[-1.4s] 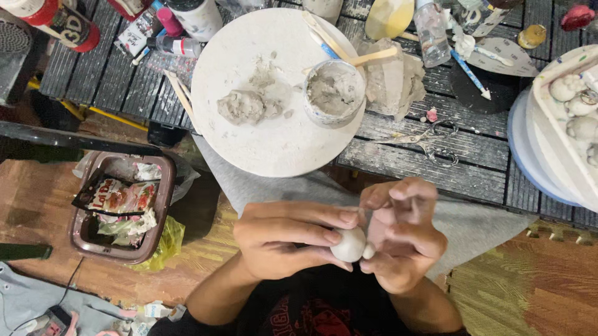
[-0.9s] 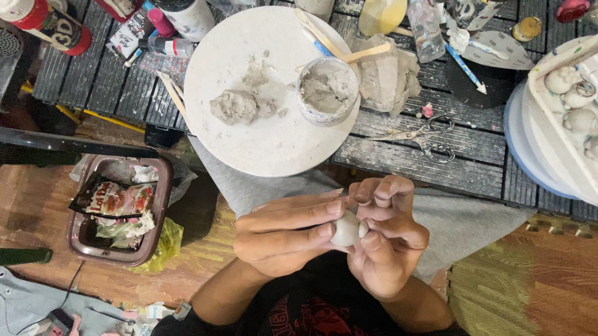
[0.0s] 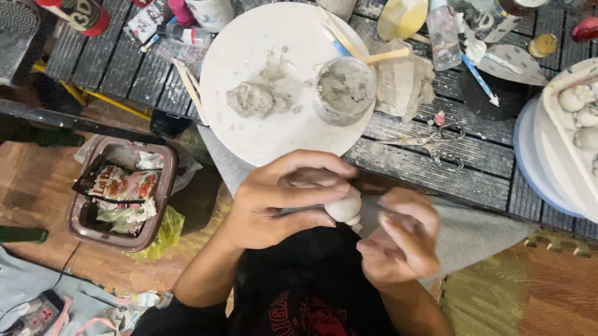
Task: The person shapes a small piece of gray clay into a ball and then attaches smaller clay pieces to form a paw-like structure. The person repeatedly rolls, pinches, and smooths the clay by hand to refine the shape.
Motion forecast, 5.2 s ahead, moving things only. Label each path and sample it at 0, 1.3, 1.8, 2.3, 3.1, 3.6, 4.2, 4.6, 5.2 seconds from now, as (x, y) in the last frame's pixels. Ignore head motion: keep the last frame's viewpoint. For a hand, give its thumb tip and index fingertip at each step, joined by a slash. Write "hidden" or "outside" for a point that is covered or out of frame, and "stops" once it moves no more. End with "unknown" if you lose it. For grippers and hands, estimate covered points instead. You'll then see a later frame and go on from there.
gray clay ball figure: (343, 205) (346, 227) (349, 231) (339, 245) (344, 288) (342, 291) (349, 272) (382, 250) (366, 242)
left hand: (330, 225)/(343, 188) (344, 247)/(349, 207) (347, 256)/(352, 208) (346, 256)/(347, 225) (344, 320)/(344, 278) (343, 316)/(344, 267) (338, 301)/(351, 264) (376, 278)/(393, 242) (361, 267)/(373, 234)
right hand: (360, 250)/(381, 217) (348, 243)/(376, 247) (352, 232)/(373, 239) (359, 262)/(379, 247) (341, 310)/(374, 317) (363, 322)/(382, 286) (365, 300)/(355, 251) (394, 270)/(382, 232) (391, 263)/(372, 223)

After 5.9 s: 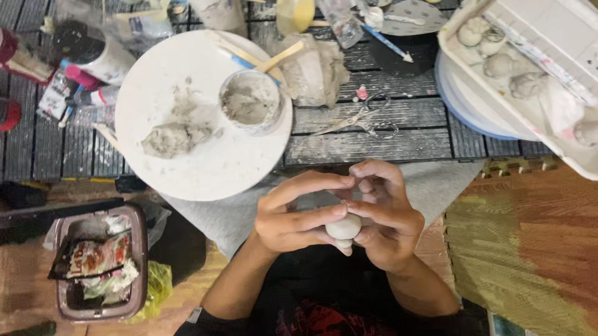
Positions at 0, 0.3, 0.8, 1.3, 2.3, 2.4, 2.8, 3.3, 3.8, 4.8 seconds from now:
gray clay ball figure: (343, 226) (343, 225) (348, 224) (339, 213) (347, 231) (350, 235) (352, 233) (367, 261) (347, 220) (342, 224)
left hand: (346, 251)/(344, 210) (341, 249)/(342, 212) (341, 252)/(342, 210) (333, 236)/(326, 204) (336, 249)/(337, 217) (335, 250)/(339, 218) (338, 247)/(341, 219) (350, 276)/(360, 248) (324, 216)/(351, 199) (321, 222)/(341, 201)
right hand: (362, 239)/(344, 207) (361, 252)/(347, 207) (359, 252)/(354, 209) (342, 237)/(361, 228) (369, 250)/(375, 230) (376, 247)/(380, 235) (376, 249)/(381, 219) (395, 273)/(381, 220) (348, 267)/(360, 237) (341, 282)/(356, 233)

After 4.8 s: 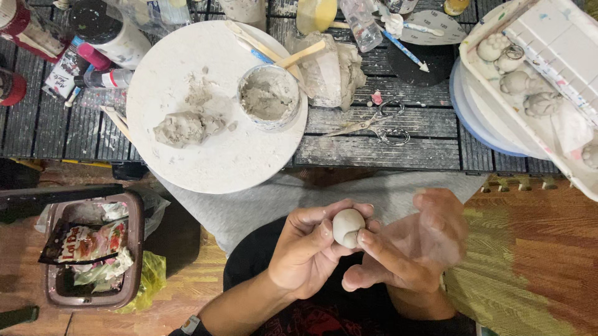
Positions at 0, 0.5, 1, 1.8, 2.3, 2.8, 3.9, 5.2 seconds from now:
gray clay ball figure: (349, 227) (347, 217) (348, 220) (351, 234) (348, 231) (301, 214) (244, 172) (253, 177)
left hand: (327, 223)/(348, 204) (325, 212)/(353, 196) (344, 234)/(343, 204) (338, 244)/(350, 218) (334, 253)/(350, 210) (297, 230)/(302, 191) (247, 187)/(242, 157) (258, 193)/(249, 164)
right hand: (345, 285)/(364, 237) (344, 288)/(366, 232) (348, 247)/(370, 243) (344, 260)/(383, 233) (348, 261)/(380, 223) (337, 212)/(346, 182) (235, 127)/(237, 116) (279, 118)/(275, 106)

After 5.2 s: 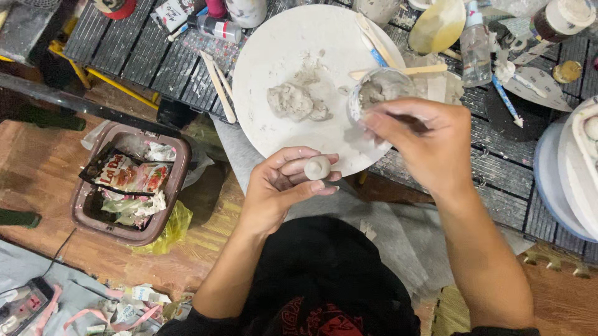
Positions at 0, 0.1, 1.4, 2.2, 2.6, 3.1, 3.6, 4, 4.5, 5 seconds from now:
gray clay ball figure: (317, 168) (320, 169) (321, 148) stops
small clay piece: (363, 121) (368, 130) (367, 163) hidden hidden hidden hidden hidden (350, 208) (355, 203)
left hand: (317, 184)/(317, 155) (320, 186)/(320, 155) (325, 165)/(314, 140) (324, 195)/(326, 153) (291, 141)/(356, 83) (278, 155)/(357, 88) (290, 151)/(385, 89) (287, 144)/(389, 93) (288, 147)/(392, 92) (289, 149)/(391, 97)
right hand: (370, 122)/(370, 109) (379, 132)/(378, 120) (374, 171)/(371, 160) (374, 191)/(373, 168) (352, 245)/(355, 204) (330, 316)/(355, 205) (338, 314)/(358, 203) (336, 314)/(351, 209) (336, 306)/(352, 207) (330, 312)/(354, 207)

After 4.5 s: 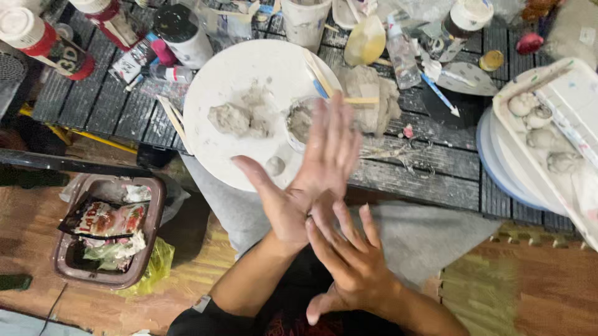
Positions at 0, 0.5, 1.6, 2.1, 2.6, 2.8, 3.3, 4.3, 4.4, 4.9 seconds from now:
gray clay ball figure: (275, 166) (275, 166) (275, 166) (275, 166) (308, 224) (316, 237) (325, 231) (340, 265) (341, 267) (347, 265)
small clay piece: (308, 216) (313, 210) (326, 229) (328, 234) (330, 240) (335, 252) (355, 256) (359, 288) stops
left hand: (237, 168)/(322, 105) (239, 170)/(323, 109) (258, 173)/(342, 115) (282, 180)/(258, 148) (310, 237)/(310, 215) (316, 248)/(317, 228) (331, 246)/(332, 226) (336, 292)/(334, 264) (337, 293)/(337, 262) (343, 291)/(343, 263)
right hand: (314, 314)/(318, 215) (310, 321)/(320, 215) (328, 235)/(356, 202) (336, 223)/(339, 211) (326, 250)/(350, 225) (328, 268)/(362, 245) (347, 266)/(372, 249) (354, 304)/(364, 293) (353, 308)/(364, 297) (353, 298)/(370, 289)

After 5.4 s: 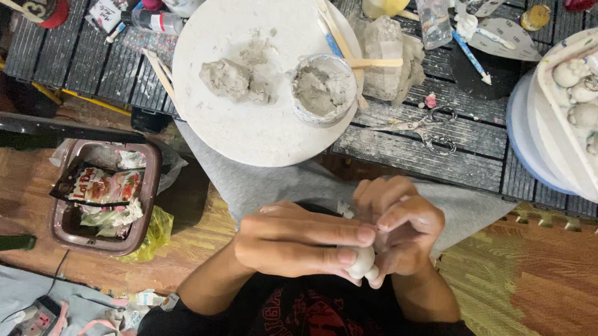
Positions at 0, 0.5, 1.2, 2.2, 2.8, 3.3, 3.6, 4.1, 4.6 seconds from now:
gray clay ball figure: (360, 260) (358, 262) (361, 280) (363, 241) (346, 243) (350, 252) (350, 261) (359, 272) (358, 255)
small clay piece: (372, 273) (367, 274) (369, 296) (375, 251) (362, 246) (364, 255) (364, 265) (375, 282) (369, 252)
left hand: (353, 273)/(350, 255) (349, 269)/(347, 254) (350, 297)/(352, 268) (351, 274)/(353, 238) (352, 275)/(339, 225) (352, 288)/(343, 235) (355, 297)/(346, 245) (357, 297)/(348, 262) (359, 285)/(348, 248)
right hand: (380, 286)/(381, 227) (371, 280)/(377, 243) (358, 310)/(382, 310) (367, 258)/(378, 246) (359, 263)/(372, 246) (357, 276)/(366, 255) (352, 276)/(366, 270) (375, 311)/(388, 284) (369, 260)/(377, 246)

